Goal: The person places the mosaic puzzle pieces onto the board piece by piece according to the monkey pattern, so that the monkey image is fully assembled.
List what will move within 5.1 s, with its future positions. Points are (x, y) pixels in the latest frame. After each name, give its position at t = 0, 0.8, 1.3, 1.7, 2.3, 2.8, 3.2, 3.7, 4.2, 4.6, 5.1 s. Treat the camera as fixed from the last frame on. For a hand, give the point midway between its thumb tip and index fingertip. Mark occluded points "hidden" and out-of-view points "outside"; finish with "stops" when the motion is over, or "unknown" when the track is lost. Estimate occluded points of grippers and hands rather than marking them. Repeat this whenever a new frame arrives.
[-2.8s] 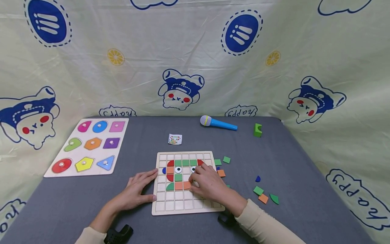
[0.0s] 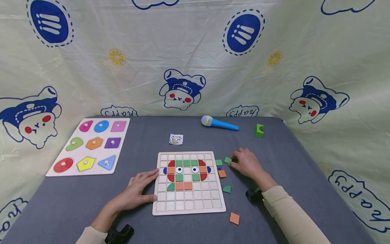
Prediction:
green square tile: (228, 160) (209, 169) (181, 190) (172, 193) stops
right hand: (236, 161) (217, 170) (191, 189) (182, 193) (179, 194) (181, 193) (195, 185) (222, 173) (237, 180) (242, 172) (232, 164)

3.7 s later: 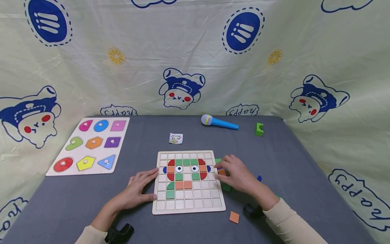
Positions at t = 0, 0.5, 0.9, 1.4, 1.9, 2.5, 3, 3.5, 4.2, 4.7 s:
green square tile: (218, 161) (218, 161) (218, 161) (218, 161) (218, 161) (219, 161) (200, 179) (183, 192) (179, 193) (179, 194)
right hand: (222, 172) (237, 179) (241, 171) (232, 163) (226, 161) (227, 162) (209, 179) (193, 191) (189, 192) (189, 192)

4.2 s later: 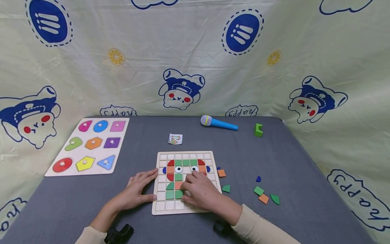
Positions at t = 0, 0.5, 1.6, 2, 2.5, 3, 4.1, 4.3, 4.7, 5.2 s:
orange square tile: (221, 173) (221, 173) (221, 173) (221, 173) (221, 173) (221, 173) (191, 192) (189, 192) stops
right hand: (188, 192) (188, 192) (224, 172) (229, 172) (229, 173) (229, 173) (199, 191) (198, 191) stops

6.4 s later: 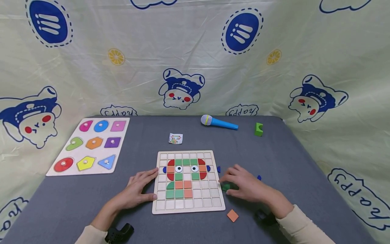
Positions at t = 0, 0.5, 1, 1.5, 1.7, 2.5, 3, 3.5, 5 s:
green quarter-circle tile: (227, 188) (226, 188) (227, 189) (227, 189) (221, 188) (197, 192) stops
right hand: (228, 187) (232, 186) (232, 189) (231, 189) (225, 188) (203, 192) (202, 192) (207, 190) (238, 216)

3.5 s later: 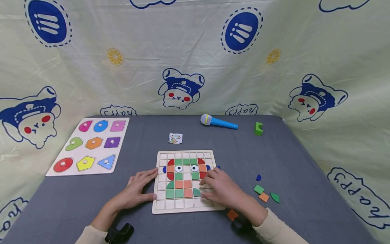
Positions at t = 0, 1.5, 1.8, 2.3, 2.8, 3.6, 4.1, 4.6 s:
orange square tile: (232, 215) (232, 216) (226, 216) (193, 204) (181, 199) (170, 203) stops
right hand: (208, 190) (238, 216) (232, 215) (201, 203) (189, 197) (179, 201) (179, 202) (185, 197)

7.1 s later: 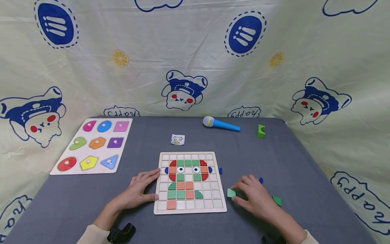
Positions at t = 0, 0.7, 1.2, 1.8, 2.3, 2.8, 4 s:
green square tile: (232, 193) (188, 202) (181, 204) stops
right hand: (237, 194) (195, 201) (189, 201) (188, 202) (200, 197) (240, 192) (272, 201)

